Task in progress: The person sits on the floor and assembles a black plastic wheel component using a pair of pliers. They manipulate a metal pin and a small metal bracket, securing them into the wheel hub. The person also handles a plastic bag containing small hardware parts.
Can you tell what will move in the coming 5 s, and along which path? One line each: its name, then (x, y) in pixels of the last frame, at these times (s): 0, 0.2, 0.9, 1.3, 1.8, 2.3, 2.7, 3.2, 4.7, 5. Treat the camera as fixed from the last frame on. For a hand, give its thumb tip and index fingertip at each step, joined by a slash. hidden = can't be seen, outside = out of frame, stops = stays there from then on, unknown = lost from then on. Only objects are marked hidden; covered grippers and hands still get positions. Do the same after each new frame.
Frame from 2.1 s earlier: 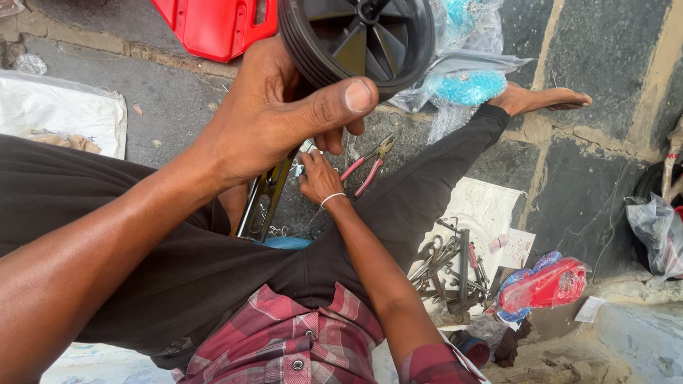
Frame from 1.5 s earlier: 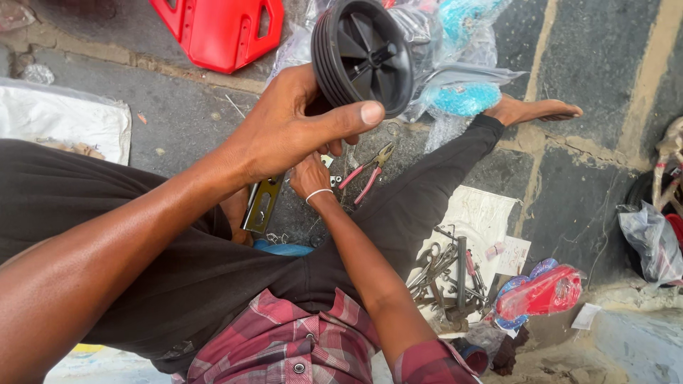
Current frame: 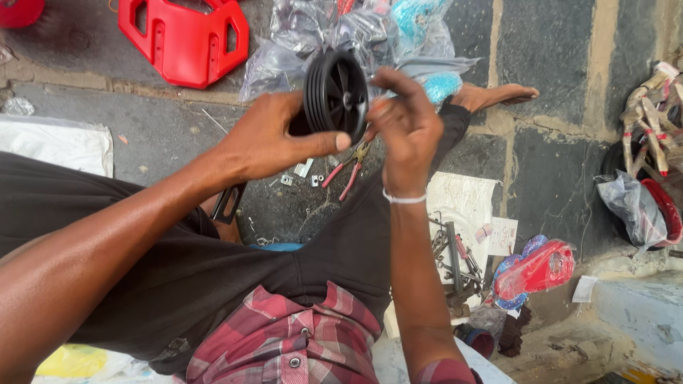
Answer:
black plastic wheel with bracket: (336, 98) (325, 72) (329, 83) (330, 100) (329, 101) (330, 99) (331, 87) (337, 111) (343, 103) (360, 96)
pink-handled pliers: (350, 167) (350, 167) (350, 167) (350, 167) (350, 167) (349, 167) (391, 162) (380, 186) (377, 182) (363, 227)
metal washer: (348, 100) (338, 70) (338, 83) (342, 102) (338, 101) (334, 100) (336, 90) (346, 121) (351, 116) (365, 106)
thin metal pin: hidden hidden hidden (354, 107) (350, 103) (346, 99) (349, 88) (356, 122) (355, 119) (369, 103)
left hand: (345, 147)/(320, 131) (338, 120)/(322, 115) (343, 122)/(314, 129) (347, 136)/(315, 140) (344, 140)/(314, 141) (315, 93)/(321, 117) (325, 89)/(327, 106) (345, 126)/(324, 108) (352, 132)/(333, 103) (362, 114)/(350, 95)
right hand: (375, 107)/(377, 92) (313, 156)/(313, 150) (352, 120)/(353, 107) (360, 110)/(363, 102) (350, 115)/(345, 100) (344, 167)/(350, 174) (400, 168)/(397, 152) (406, 218)/(382, 210) (406, 230)/(402, 217) (379, 277)/(355, 261)

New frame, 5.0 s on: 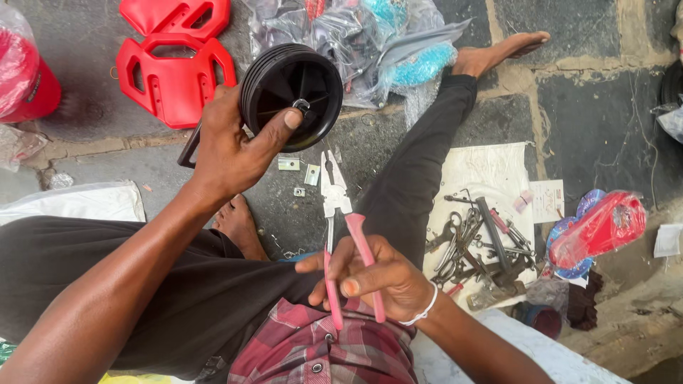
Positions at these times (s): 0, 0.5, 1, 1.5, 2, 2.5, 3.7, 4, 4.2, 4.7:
black plastic wheel with bracket: (291, 98) (299, 121) (306, 125) (290, 108) (306, 136) (317, 150) (202, 47) (198, 50) (237, 74) (286, 97)
pink-handled pliers: (343, 226) (363, 199) (364, 204) (356, 207) (401, 152) (403, 158) (332, 158) stops
black hub cap: hidden hidden hidden hidden hidden hidden (252, 156) (282, 128) (320, 95) (307, 98)
metal washer: (300, 107) (309, 135) (305, 129) (300, 123) (310, 144) (319, 163) (208, 38) (207, 51) (248, 76) (298, 103)
thin metal pin: (303, 102) (303, 108) (303, 113) (303, 119) (315, 144) (323, 162) (237, 75) (212, 49) (250, 73) hidden
left hand: (296, 116)/(284, 100) (306, 151)/(287, 119) (313, 159)/(288, 128) (298, 138)/(283, 107) (298, 151)/(308, 136) (308, 174)/(311, 147) (195, 44)/(214, 57) (166, 29)/(214, 71) (213, 51)/(236, 105) (280, 79)/(276, 115)
right hand: (355, 276)/(331, 263) (424, 275)/(354, 187) (435, 283)/(355, 224) (420, 294)/(350, 216) (426, 173)/(412, 137) (447, 164)/(412, 136) (256, 164)/(261, 142) (273, 147)/(272, 136) (319, 111)/(317, 87) (306, 113)/(320, 76)

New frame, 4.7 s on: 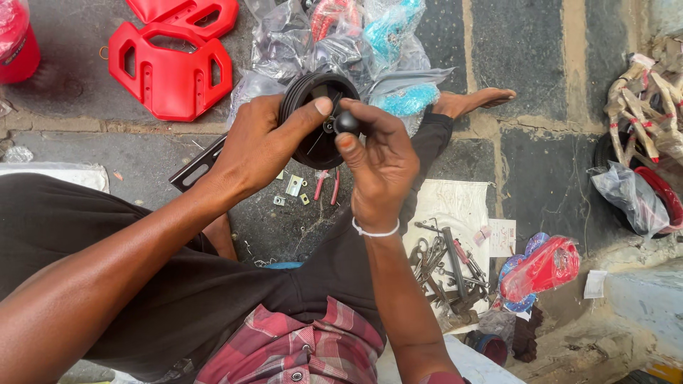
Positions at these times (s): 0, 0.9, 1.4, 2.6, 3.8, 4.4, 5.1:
black plastic wheel with bracket: (320, 119) (311, 119) (297, 110) (334, 139) (326, 125) (321, 116) (307, 103)
pink-handled pliers: (328, 183) (328, 183) (351, 162) (371, 142) (426, 228) (378, 200) (352, 184)
black hub cap: (346, 124) (334, 121) (315, 107) (357, 143) (344, 136) (337, 128) (321, 103)
left hand: (323, 104)/(304, 133) (314, 118)/(314, 124) (300, 107)/(302, 117) (343, 130)/(327, 155) (328, 138)/(320, 120) (327, 130)/(314, 116) (307, 108)/(309, 114)
right hand: (343, 137)/(359, 107) (353, 140)/(357, 143) (356, 180)/(353, 171) (349, 155)/(360, 137) (365, 208)/(364, 194) (350, 193)/(348, 185) (333, 214)/(341, 169)

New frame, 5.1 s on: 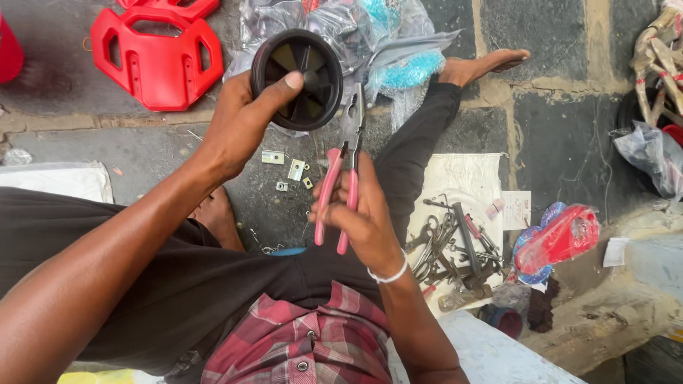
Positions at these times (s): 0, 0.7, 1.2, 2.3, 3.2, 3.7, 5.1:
black plastic wheel with bracket: (297, 80) (296, 90) outside hidden hidden hidden hidden
pink-handled pliers: (344, 165) (315, 133) (351, 151) (340, 152) stops
large metal bracket plate: (273, 157) (273, 157) (273, 157) (273, 157) (273, 157) (263, 149) (222, 155)
large metal bracket plate: (297, 170) (297, 170) (297, 170) (297, 170) (289, 162) (271, 156) (228, 160)
small metal clip: (282, 186) (282, 186) (282, 186) (282, 186) (257, 173) (241, 175) hidden
small metal clip: (307, 182) (307, 182) (307, 182) (307, 182) (265, 173) (243, 168) hidden
left hand: (295, 86)/(300, 93) (294, 101)/(295, 95) outside (2, 138)/outside (259, 158)/(269, 168) (232, 153)/(246, 160) (190, 128)/(225, 142)
right hand: (329, 197)/(336, 150) (312, 177)/(345, 133) (333, 158)/(356, 143) (303, 167)/(305, 155) (282, 182)/(288, 177) (280, 157)/(281, 150) (259, 139)/(263, 128)

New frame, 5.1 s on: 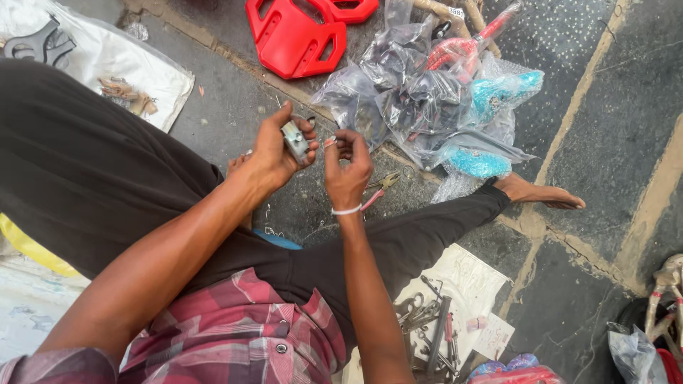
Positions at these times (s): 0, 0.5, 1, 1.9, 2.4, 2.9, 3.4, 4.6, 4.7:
large metal bracket plate: (295, 139) outside (138, 203) hidden hidden hidden hidden hidden hidden
large metal bracket plate: (297, 145) outside (136, 204) hidden hidden hidden hidden hidden hidden
printed plastic bag of hardware: (350, 101) (350, 101) (350, 101) (350, 101) (350, 101) (350, 101) (368, 119) (429, 41) (424, 52)
left hand: (283, 105)/(303, 130) outside (103, 188)/(122, 190) (14, 129)/(10, 121) outside unknown
right hand: (329, 142)/(337, 136) (406, 182)/(408, 178) (356, 204)/(357, 201) (339, 207)/(343, 204) (320, 210)/(325, 208) (346, 161)/(354, 157) (337, 108)/(337, 100) (278, 136)/(284, 124) (274, 129)/(281, 113)

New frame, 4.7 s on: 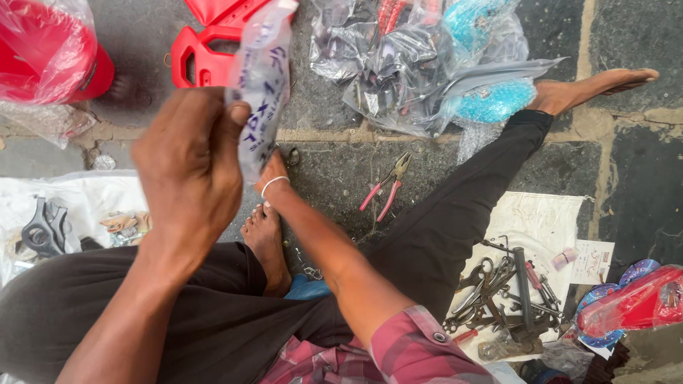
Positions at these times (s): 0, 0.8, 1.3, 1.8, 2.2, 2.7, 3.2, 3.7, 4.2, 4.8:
printed plastic bag of hardware: (261, 91) (347, 182) (350, 180) (336, 183) (335, 185) (328, 169) (323, 160) (298, 181) (280, 157) (277, 136)
left hand: (246, 106)/(234, 117) (333, 188)/(318, 181) (316, 193)/(313, 189) (312, 191)/(308, 181) (330, 197)/(319, 170) (307, 174)/(292, 172) (303, 166)/(295, 164) (275, 144)/(274, 143) (287, 122)/(275, 126) (269, 172)/(260, 176)
right hand: (252, 165)/(250, 147) (345, 198)/(344, 192) (436, 145)/(435, 146) (338, 178)/(369, 167) (357, 168)/(357, 170) (439, 158)/(440, 161) (308, 192)/(307, 187) (315, 255)/(321, 253) (343, 200)/(340, 198) (340, 147)/(335, 153)

